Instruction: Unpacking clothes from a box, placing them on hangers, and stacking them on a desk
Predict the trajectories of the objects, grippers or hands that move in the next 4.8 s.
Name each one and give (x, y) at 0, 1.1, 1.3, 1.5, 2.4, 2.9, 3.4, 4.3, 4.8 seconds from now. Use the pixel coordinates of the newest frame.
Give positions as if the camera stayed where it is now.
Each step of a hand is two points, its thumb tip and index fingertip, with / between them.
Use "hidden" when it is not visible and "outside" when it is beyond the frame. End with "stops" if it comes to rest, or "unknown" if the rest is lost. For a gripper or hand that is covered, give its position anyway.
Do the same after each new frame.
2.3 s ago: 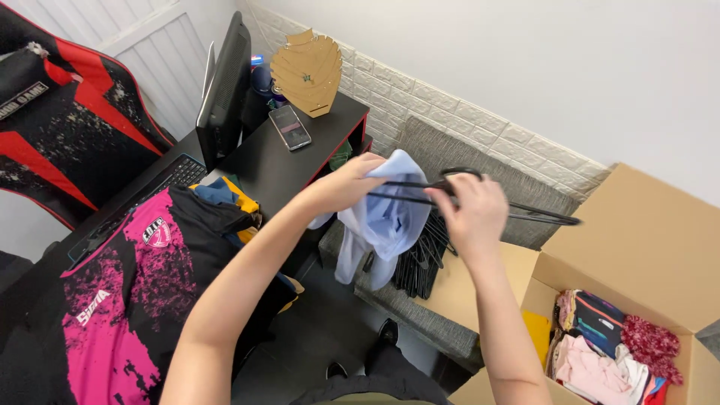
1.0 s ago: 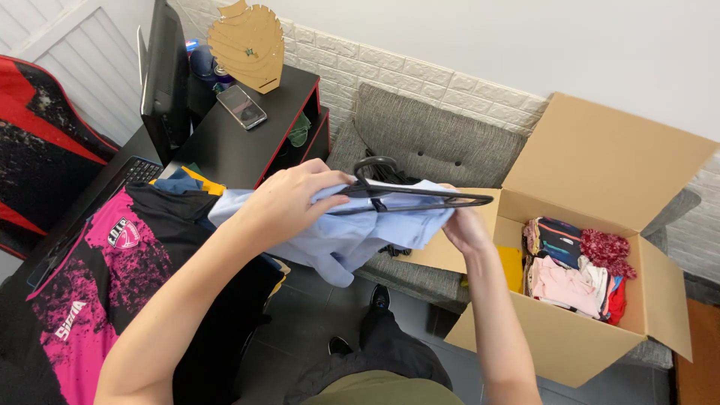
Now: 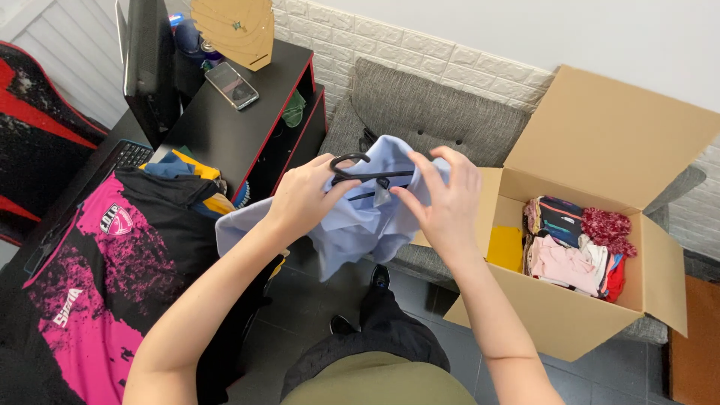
light blue polo shirt: (358, 219) (326, 232) (303, 258) (282, 294) (120, 296) (160, 275) (178, 283) stops
black plastic hanger: (362, 178) (302, 197) (292, 233) (253, 282) outside outside (26, 246) (54, 244) (54, 244)
left hand: (356, 180)/(353, 169) (258, 247)/(239, 258) (254, 289)/(241, 312) (222, 357)/(212, 376) outside outside (10, 271)/(6, 262) (53, 250)/(68, 251) (55, 252)/(61, 250)
right hand: (394, 185)/(411, 153) (316, 191)/(312, 187) (313, 219)/(299, 200) (323, 222)/(312, 208) (57, 161)/(61, 158) (74, 168)/(80, 164) (68, 223)/(46, 216) (44, 246)/(33, 243) (51, 243)/(46, 242)

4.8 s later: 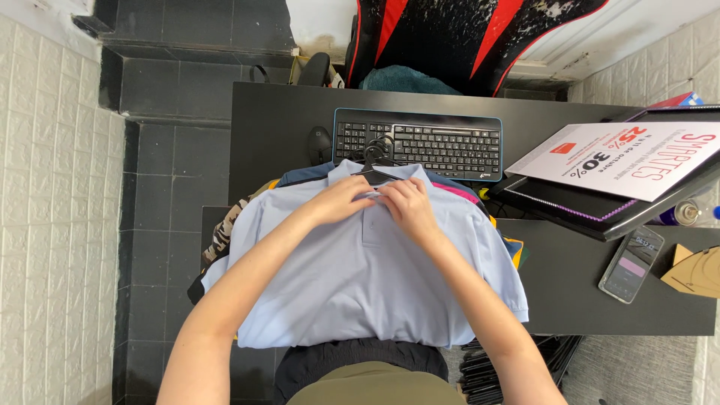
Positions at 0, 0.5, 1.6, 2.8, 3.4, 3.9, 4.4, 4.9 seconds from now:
light blue polo shirt: (366, 268) (368, 267) (368, 268) (378, 219) stops
left hand: (373, 205)/(374, 197) (375, 205)/(376, 198) (364, 207)/(371, 185) (371, 358)/(368, 363) outside outside outside outside
right hand: (381, 196)/(381, 191) (382, 197)/(382, 191) (391, 202)/(395, 191) outside outside outside outside outside

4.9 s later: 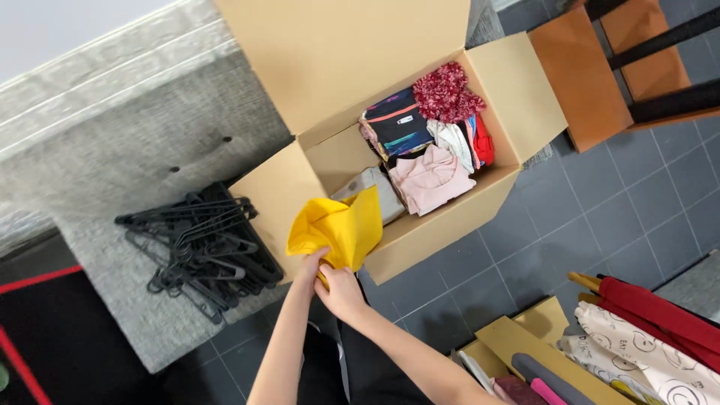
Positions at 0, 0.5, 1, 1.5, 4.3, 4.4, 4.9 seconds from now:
yellow t-shirt: (335, 228) (258, 328) outside outside outside outside outside
black plastic hanger: hidden hidden hidden hidden (104, 303) (85, 357) outside
left hand: (341, 237)/(326, 243) (279, 357)/(260, 309) outside outside outside outside outside
right hand: (315, 281)/(321, 279) (301, 340)/(340, 299) outside outside (107, 254)/(108, 255) (69, 309)/(84, 312) outside

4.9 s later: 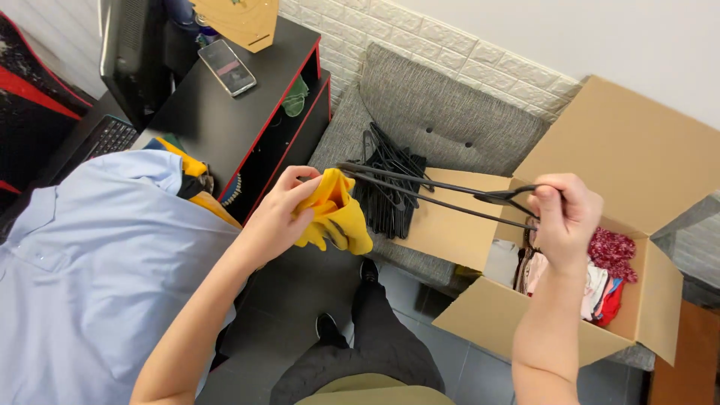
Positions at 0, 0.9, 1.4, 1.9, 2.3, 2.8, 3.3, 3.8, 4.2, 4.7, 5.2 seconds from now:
yellow t-shirt: (332, 214) (331, 299) (320, 276) (327, 282) (323, 291) (342, 303) (336, 295) (338, 296) (323, 270) (336, 256) (221, 318)
black plastic hanger: (484, 200) (405, 286) (390, 252) (347, 247) (328, 241) (353, 240) (399, 236) (362, 230) (328, 194) (328, 208) (205, 211)
left hand: (308, 207)/(325, 188) (376, 271)/(397, 244) (369, 251)/(369, 229) (324, 248)/(321, 232) (305, 245)/(307, 232) (317, 248)/(326, 232) (244, 238)/(260, 228) (254, 226)/(261, 217) (219, 212)/(228, 204) (255, 316)/(246, 319) outside
right hand: (545, 184)/(535, 193) (425, 257)/(416, 262) (328, 305)/(344, 269) (410, 250)/(426, 248) (475, 242)/(479, 224) (423, 238)/(421, 228) (470, 233)/(469, 233) (437, 228)/(441, 221) (446, 209)/(451, 199) (424, 180)/(422, 182) (300, 157)/(302, 159)

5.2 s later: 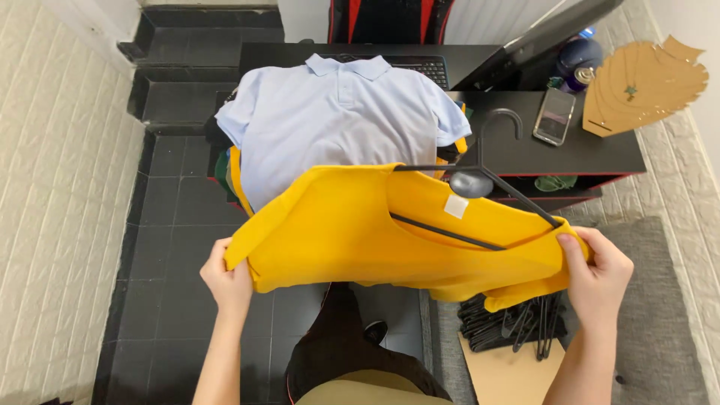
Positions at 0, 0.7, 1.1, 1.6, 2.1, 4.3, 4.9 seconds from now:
yellow t-shirt: (388, 242) (329, 89) (336, 119) (331, 120) (400, 137) stops
black plastic hanger: (470, 186) outside (342, 58) (339, 67) (339, 67) hidden hidden
left hand: (238, 249)/(247, 245) (200, 92)/(198, 85) (235, 94)/(229, 87) (301, 109)/(307, 105) (382, 119)/(388, 121) (431, 338)/(428, 338) outside
right hand: (566, 235)/(565, 237) (421, 5)/(423, 7) (388, 55)/(392, 63) (399, 58)/(402, 58) (489, 222)/(485, 223) outside outside

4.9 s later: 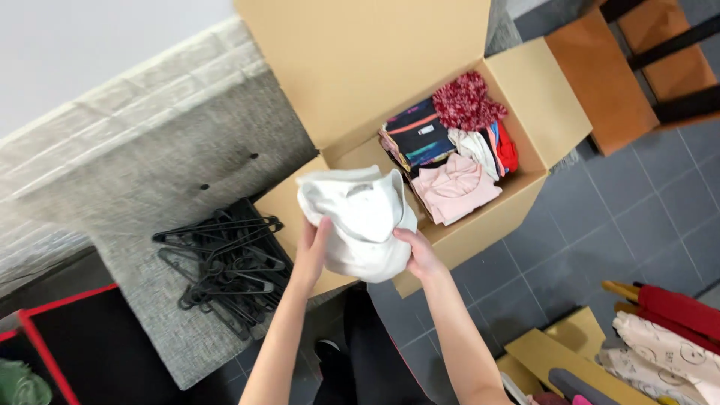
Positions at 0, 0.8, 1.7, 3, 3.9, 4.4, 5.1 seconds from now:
light grey shirt: (358, 223) outside outside outside hidden hidden outside
black plastic hanger: hidden hidden hidden (215, 252) (215, 252) (215, 249) (166, 376)
left hand: (331, 212)/(314, 201) outside outside outside unknown
right hand: (389, 226)/(390, 217) outside outside (256, 394)/(259, 391) (225, 295)/(210, 275) (209, 246)/(210, 243) (142, 363)/(147, 367)

